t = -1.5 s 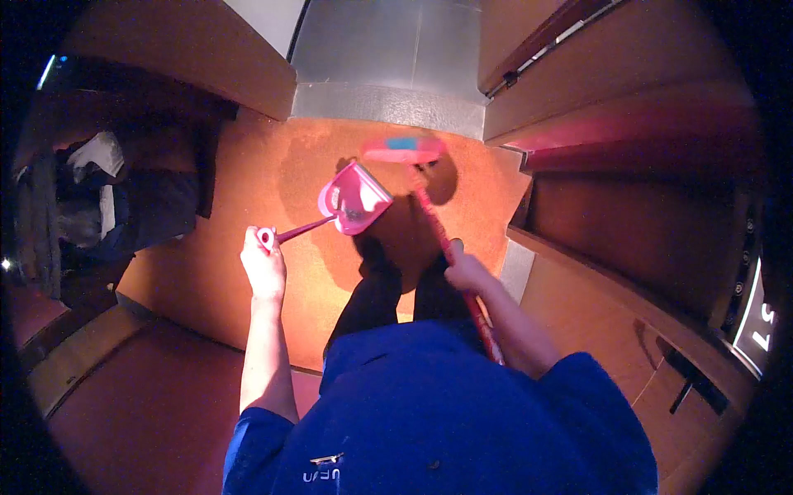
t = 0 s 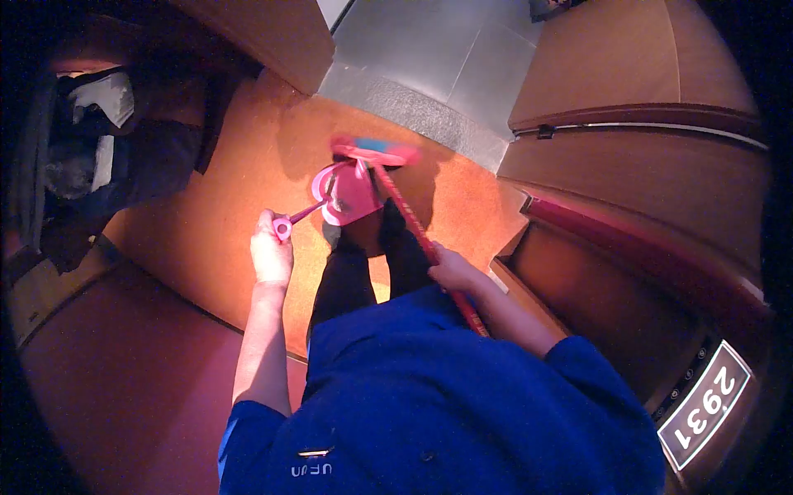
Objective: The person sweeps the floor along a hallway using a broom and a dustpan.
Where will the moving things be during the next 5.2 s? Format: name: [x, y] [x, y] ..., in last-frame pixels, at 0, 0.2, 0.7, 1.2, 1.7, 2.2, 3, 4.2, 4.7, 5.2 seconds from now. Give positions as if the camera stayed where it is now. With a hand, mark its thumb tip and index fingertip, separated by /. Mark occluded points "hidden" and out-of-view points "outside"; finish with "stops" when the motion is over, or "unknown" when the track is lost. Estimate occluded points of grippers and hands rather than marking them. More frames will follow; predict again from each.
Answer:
red long-handled broom: [410, 217] [415, 222] [449, 189] [501, 161] [459, 166] [367, 195] [349, 113] [332, 143] [303, 103] [310, 100]
pink long-handled dustpan: [343, 196] [342, 197] [368, 164] [378, 145] [295, 173] [268, 192] [271, 175] [277, 161] [270, 156] [270, 149]
left hand: [284, 220]/[281, 221] [277, 226]/[274, 228] [290, 213]/[287, 221] [319, 195]/[316, 202] [263, 215]/[261, 220] [250, 226]/[248, 231] [251, 243]/[251, 248] [253, 233]/[253, 237] [254, 235]/[254, 242] [246, 225]/[247, 233]
right hand: [431, 270]/[426, 246] [466, 297]/[463, 267] [472, 236]/[467, 216] [513, 218]/[508, 190] [482, 224]/[483, 197] [419, 256]/[411, 222] [372, 145]/[365, 126] [387, 166]/[375, 147] [351, 127]/[338, 109] [358, 122]/[347, 103]

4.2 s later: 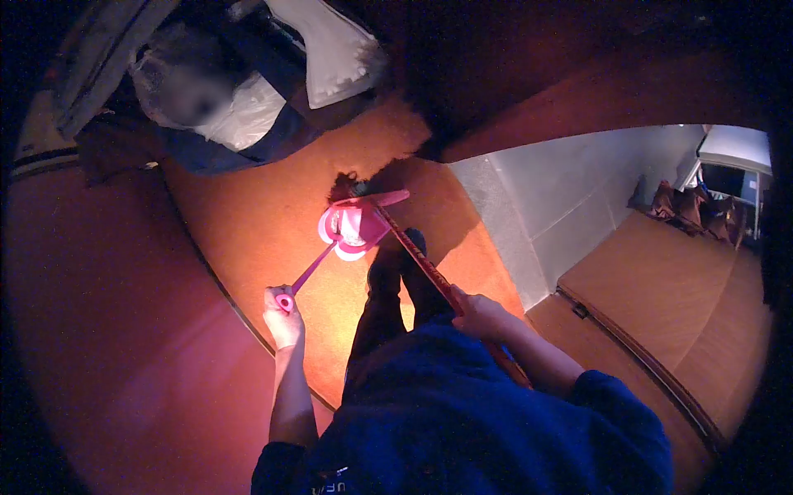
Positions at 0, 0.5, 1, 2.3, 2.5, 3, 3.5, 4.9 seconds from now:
red long-handled broom: [416, 255] [408, 186] [417, 190] [439, 173] [439, 198] [433, 213] [423, 248] [403, 189]
pink long-handled dustpan: [349, 230] [343, 217] [348, 210] [362, 218] [361, 219] [362, 221] [360, 221] [328, 239]
left hand: [289, 290]/[286, 294] [286, 290]/[283, 298] [284, 278]/[281, 287] [295, 280]/[293, 286] [295, 281]/[292, 288] [295, 281]/[291, 288] [296, 282]/[293, 287] [254, 312]/[254, 323]
right hand: [457, 317]/[453, 286] [442, 251]/[435, 217] [454, 255]/[450, 220] [464, 222]/[461, 192] [483, 261]/[473, 227] [474, 277]/[466, 239] [460, 309]/[448, 270] [425, 256]/[421, 227]

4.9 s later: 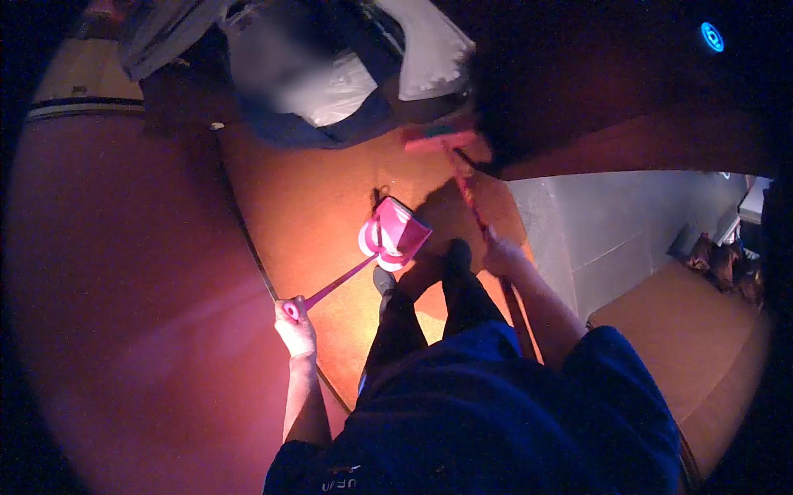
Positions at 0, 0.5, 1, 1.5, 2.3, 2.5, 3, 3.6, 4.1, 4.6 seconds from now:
red long-handled broom: [471, 202] [408, 212] [375, 233] [324, 256] [331, 223] [319, 276] [357, 196] [340, 210] [279, 269] [318, 235]
pink long-handled dustpan: [390, 238] [317, 256] [277, 268] [270, 267] [255, 292] [253, 295] [248, 270] [242, 244] [237, 255] [223, 271]
left hand: [295, 297]/[292, 310] [265, 300]/[263, 306] [255, 300]/[253, 303] [253, 311]/[252, 313] [247, 331]/[246, 335] [245, 330]/[243, 335] [223, 313]/[222, 317] [221, 286]/[219, 288] [218, 286]/[217, 288] [215, 302]/[213, 305]
right hand: [482, 273]/[482, 243] [419, 263]/[422, 237] [392, 265]/[389, 248] [350, 294]/[349, 268] [356, 272]/[354, 246] [348, 324]/[341, 294] [378, 238]/[383, 214] [372, 233]/[369, 208] [306, 303]/[304, 275] [331, 279]/[333, 258]

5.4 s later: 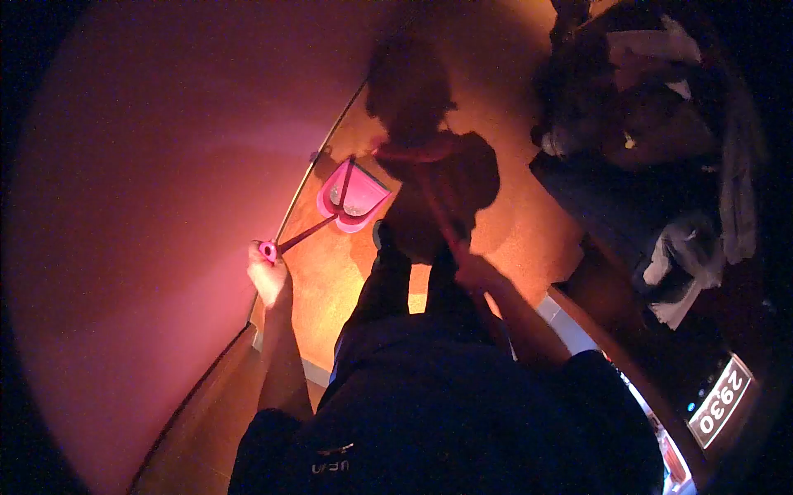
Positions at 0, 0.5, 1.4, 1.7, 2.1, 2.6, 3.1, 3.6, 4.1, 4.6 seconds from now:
red long-handled broom: [444, 220] [483, 159] [478, 125] [398, 180] [448, 162] [407, 175] [494, 117] [395, 220] [433, 98] [338, 228]
pink long-handled dustpan: [349, 200] [338, 184] [324, 178] [327, 173] [337, 163] [321, 161] [320, 164] [327, 181] [318, 190] [289, 234]
left hand: [273, 242]/[269, 247] [255, 243]/[252, 252] [261, 237]/[259, 247] [257, 233]/[255, 243] [259, 234]/[258, 245] [249, 233]/[248, 244] [253, 237]/[250, 244] [257, 241]/[253, 251] [249, 266]/[249, 274] [254, 272]/[250, 271]
right hand: [453, 283]/[452, 259] [488, 162]/[480, 165] [488, 157]/[485, 138] [435, 238]/[425, 213] [510, 215]/[501, 185] [461, 251]/[445, 222] [501, 150]/[497, 117] [481, 276]/[462, 241] [451, 148]/[443, 145] [392, 272]/[380, 242]

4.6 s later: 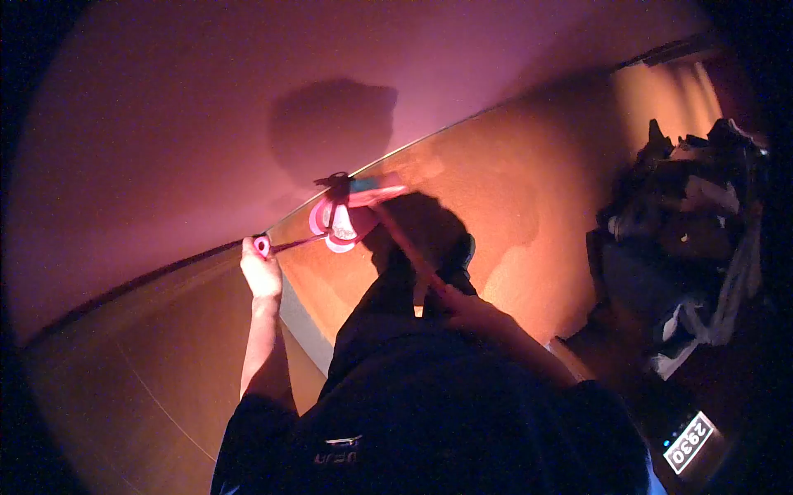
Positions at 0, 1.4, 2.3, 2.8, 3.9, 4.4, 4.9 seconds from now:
red long-handled broom: [409, 247] [409, 262] [430, 252] [434, 251] [499, 182] [464, 255] [473, 205]
pink long-handled dustpan: [341, 223] [363, 227] [369, 219] [371, 213] [401, 171] [425, 191] [427, 154]
left hand: [268, 243]/[264, 239] [283, 246]/[275, 244] [287, 246]/[278, 242] [288, 238]/[280, 238] [297, 209]/[290, 206] [323, 221]/[309, 209] [316, 188]/[310, 174]
right hand: [453, 323]/[449, 285] [451, 325]/[442, 292] [493, 314]/[484, 277] [471, 309]/[462, 279] [531, 230]/[532, 230] [525, 307]/[518, 302] [516, 276]/[501, 251]

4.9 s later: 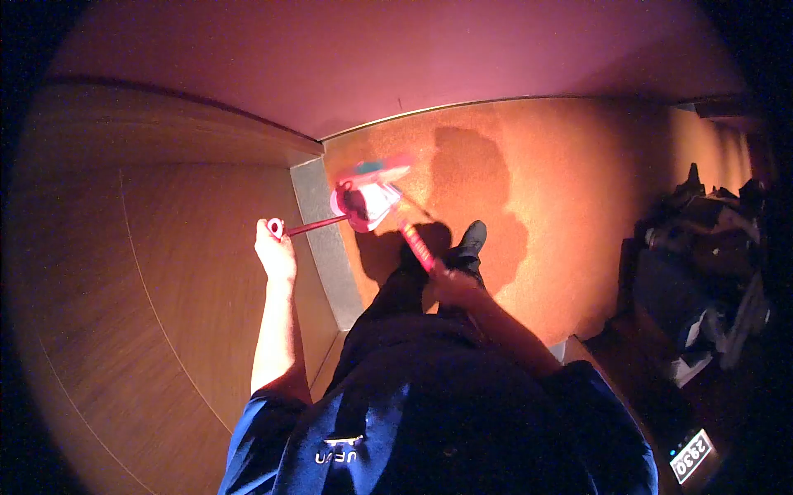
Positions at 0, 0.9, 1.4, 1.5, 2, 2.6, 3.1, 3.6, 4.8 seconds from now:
red long-handled broom: [413, 238] [405, 243] [504, 199] [456, 217] [457, 218] [436, 226] [396, 231] [404, 147] [397, 169]
pink long-handled dustpan: [361, 204] [391, 202] [364, 182] [355, 186] [332, 208] [335, 198] [341, 204] [347, 173] [334, 194]
left hand: [280, 229]/[276, 222] [278, 235]/[273, 226] [293, 226]/[289, 220] [288, 223]/[284, 219] [279, 243]/[273, 241] [282, 249]/[280, 243] [278, 247]/[276, 246] [278, 234]/[275, 243] [275, 243]/[271, 249]
right hand: [432, 301]/[432, 278] [445, 300]/[435, 266] [505, 280]/[509, 268] [448, 295]/[450, 279] [468, 293]/[479, 276] [459, 301]/[465, 275] [422, 301]/[420, 265] [419, 175]/[428, 173] [437, 212]/[424, 183]

